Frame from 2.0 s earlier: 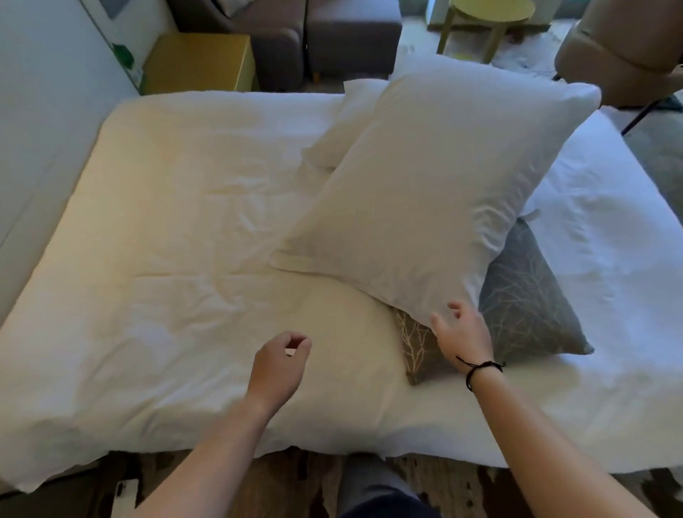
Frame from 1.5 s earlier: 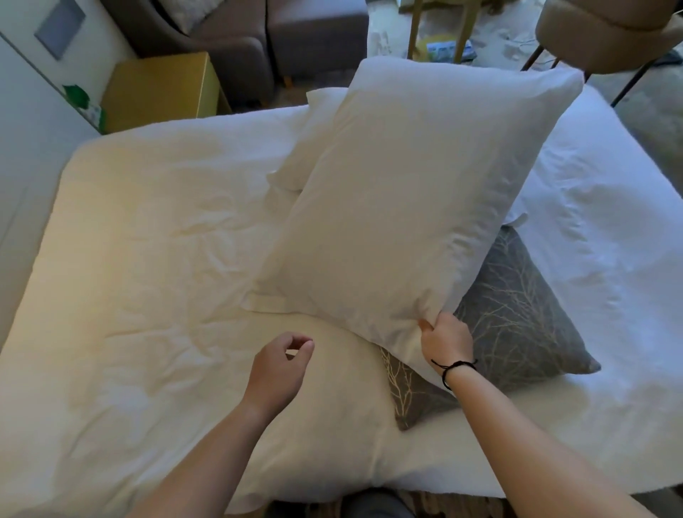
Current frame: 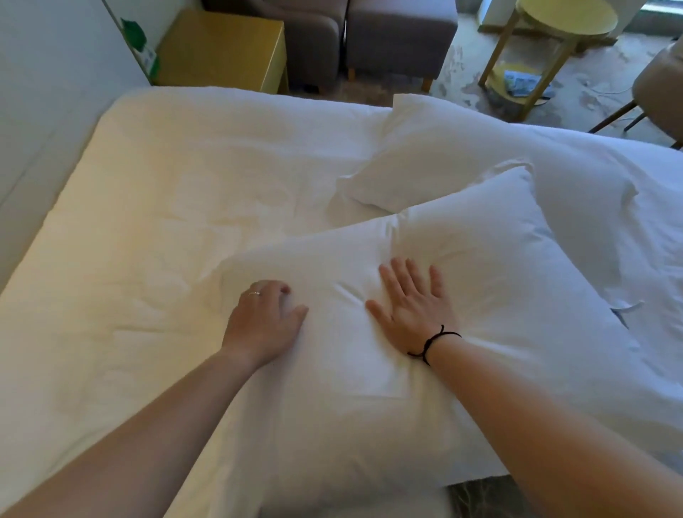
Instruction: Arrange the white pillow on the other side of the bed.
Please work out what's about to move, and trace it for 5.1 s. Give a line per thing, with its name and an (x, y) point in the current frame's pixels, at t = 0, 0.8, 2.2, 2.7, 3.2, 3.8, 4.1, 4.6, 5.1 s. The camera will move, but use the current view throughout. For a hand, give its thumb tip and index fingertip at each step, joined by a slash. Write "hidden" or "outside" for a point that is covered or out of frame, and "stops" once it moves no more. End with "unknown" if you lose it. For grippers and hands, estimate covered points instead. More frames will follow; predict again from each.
large white pillow: (427, 336) (450, 333) (519, 498) outside outside outside (45, 470) (111, 447) (121, 409)
left hand: (302, 308)/(288, 296) (316, 327)/(294, 352) (201, 404)/(170, 433) outside outside outside outside outside outside
right hand: (373, 299)/(386, 264) (365, 291)/(374, 266) (417, 352)/(436, 373) (36, 403)/(91, 463) outside/(48, 407) (189, 402)/(238, 402) (254, 327)/(292, 330) (20, 477)/(120, 383) (168, 345)/(169, 361)

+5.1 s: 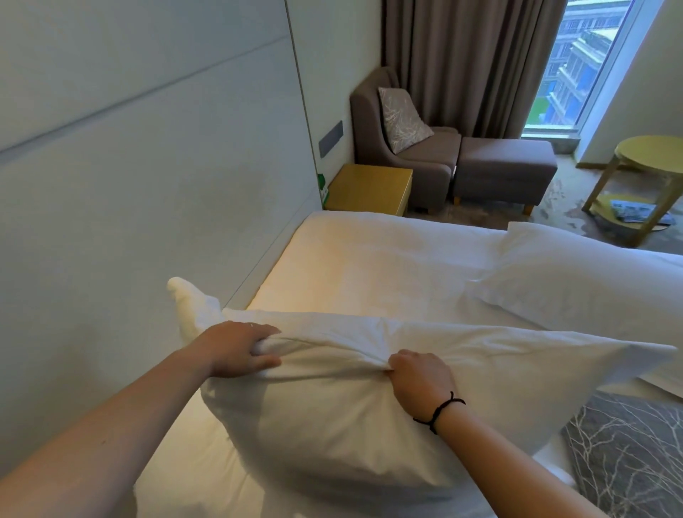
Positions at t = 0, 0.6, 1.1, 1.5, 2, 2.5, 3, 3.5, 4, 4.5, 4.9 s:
large white pillow: (390, 395) (378, 374) (279, 299) (298, 282) (304, 276) (287, 283) (278, 293) (236, 303) stops
left hand: (282, 359)/(281, 330) (220, 281)/(206, 295) (141, 246)/(129, 266) (188, 303)/(181, 303) (178, 282)/(175, 297) (128, 282)/(142, 298) (134, 318)/(125, 303) (313, 378)/(309, 346) (428, 394)/(423, 371) (434, 358)/(421, 338) (430, 341)/(419, 320)
right hand: (402, 368)/(400, 379) (376, 276)/(373, 284) (227, 186)/(231, 171) (185, 272)/(218, 262) (194, 307)/(244, 288) (141, 335)/(194, 289) (158, 356)/(203, 315) (346, 386)/(362, 368) (530, 432)/(538, 411) (516, 380)/(513, 352) (495, 304)/(496, 275)

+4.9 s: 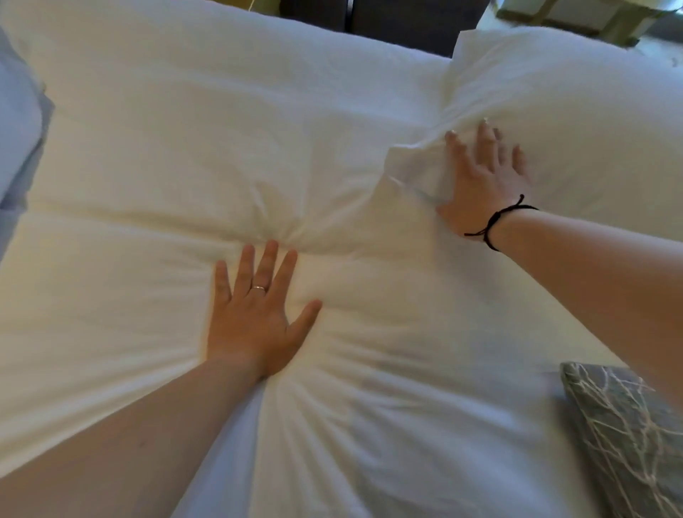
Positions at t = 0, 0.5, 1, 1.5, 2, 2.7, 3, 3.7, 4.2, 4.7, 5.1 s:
smaller white pillow: (576, 150) (579, 140) (491, 275) (391, 363) (417, 375) outside outside outside outside outside outside
left hand: (313, 300)/(287, 251) (311, 298)/(289, 251) (163, 275)/(137, 207) (164, 265)/(157, 279) (160, 419)/(89, 409) unknown
right hand: (450, 199)/(457, 131) (454, 171)/(461, 187) (239, 496)/outside (219, 393)/(240, 309) (316, 444)/(337, 336) unknown

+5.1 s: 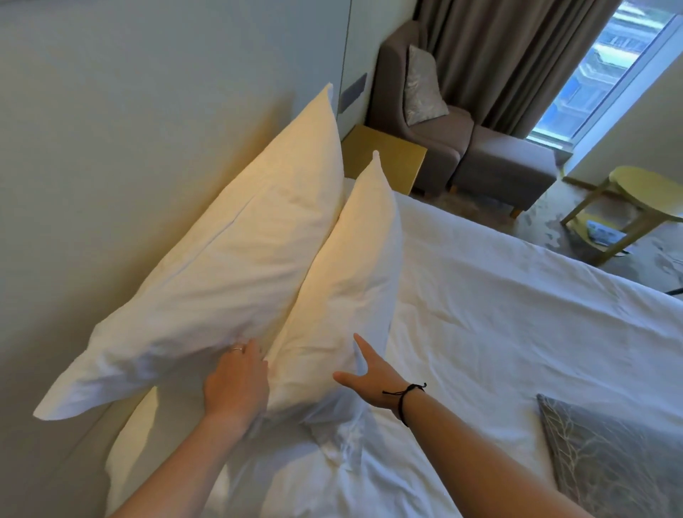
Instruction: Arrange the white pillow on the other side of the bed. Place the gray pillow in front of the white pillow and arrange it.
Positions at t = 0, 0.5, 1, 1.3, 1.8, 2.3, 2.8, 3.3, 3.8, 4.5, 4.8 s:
large white pillow: (219, 267) (219, 267) (219, 267) (219, 267) (219, 267) (219, 267) (219, 267) (219, 267) (219, 267) (219, 267) (253, 260)
gray branch-patterned pillow: (614, 465) (614, 465) (614, 465) outside outside (656, 502) (616, 469) (410, 292) (389, 290) (400, 277) (400, 277)
left hand: (264, 359)/(258, 359) (436, 425)/(435, 416) (546, 502)/(548, 488) (539, 516)/(539, 502) (667, 493)/(609, 454) outside/(544, 471) (511, 424)/(509, 455) (367, 347)/(362, 346) (322, 380)/(312, 323) (159, 329)/(139, 301) (135, 304)/(132, 319)
right hand: (333, 372)/(355, 331) (521, 469)/(539, 454) outside outside (652, 510)/(647, 504) (576, 456)/(586, 384) (573, 361)/(572, 375) (373, 302)/(390, 274) (356, 305)/(383, 274) (269, 292)/(267, 263) (256, 266)/(250, 245)

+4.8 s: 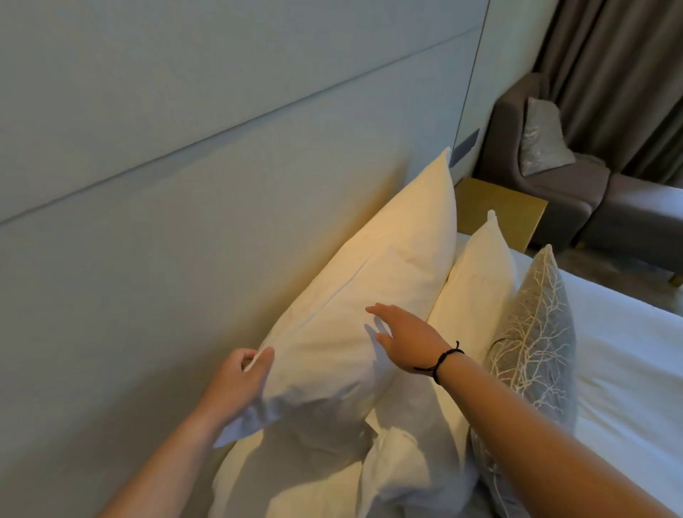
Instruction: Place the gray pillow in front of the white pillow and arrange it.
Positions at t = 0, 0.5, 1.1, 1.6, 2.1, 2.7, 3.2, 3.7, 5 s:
large white pillow: (357, 310) (352, 305) (349, 307) (356, 318) (360, 302) (350, 303) (350, 300) (350, 311) (376, 280)
smaller white pillow: (454, 342) (454, 342) (454, 342) (454, 342) (454, 342) (454, 342) (454, 342) (454, 342) (442, 366)
left hand: (271, 349)/(265, 361) (261, 344)/(260, 352) (249, 323)/(239, 327) (301, 292)/(300, 302) (307, 264)/(296, 280) (283, 280)/(270, 298) (252, 323)/(260, 312) (339, 255)/(336, 246) (408, 416)/(388, 427)
right hand: (373, 328)/(368, 305) (304, 310)/(295, 294) (280, 301)/(292, 303) (382, 231)/(380, 234) (397, 185)/(403, 190) (387, 206)/(395, 182) (368, 296)/(386, 274) (413, 344)/(429, 326) (426, 352)/(425, 346)

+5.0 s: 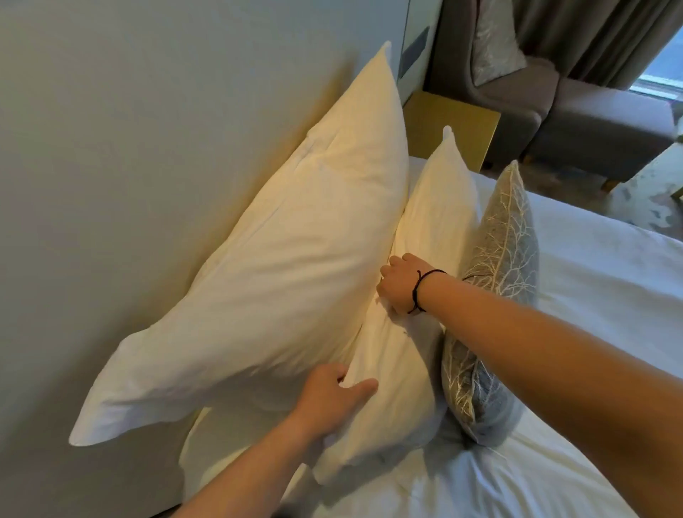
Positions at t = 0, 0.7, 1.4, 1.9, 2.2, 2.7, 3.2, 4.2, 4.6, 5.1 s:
smaller white pillow: (406, 310) (381, 325) (393, 322) (401, 311) (392, 306) (389, 304) (383, 277) (383, 277) (368, 301) (364, 316)
gray branch-patterned pillow: (493, 304) (493, 304) (493, 304) (504, 318) (521, 324) (514, 328) (507, 337) (456, 305) (485, 300) (482, 317)
left hand: (374, 380)/(353, 398) (302, 377)/(275, 407) (339, 347)/(338, 337) (405, 267)/(396, 242) (388, 224)/(389, 222) (388, 292)/(382, 290) (525, 323)/(483, 319) (433, 281)/(411, 283) (357, 365)/(330, 376) (327, 416)/(289, 441)
right hand: (389, 302)/(386, 294) (374, 277)/(382, 287) (392, 279)/(397, 259) (477, 302)/(509, 256) (505, 311)/(531, 265) (478, 306)/(515, 272) (533, 332)/(552, 328) (488, 297)/(492, 299) (453, 288)/(492, 264) (419, 321)/(470, 275)

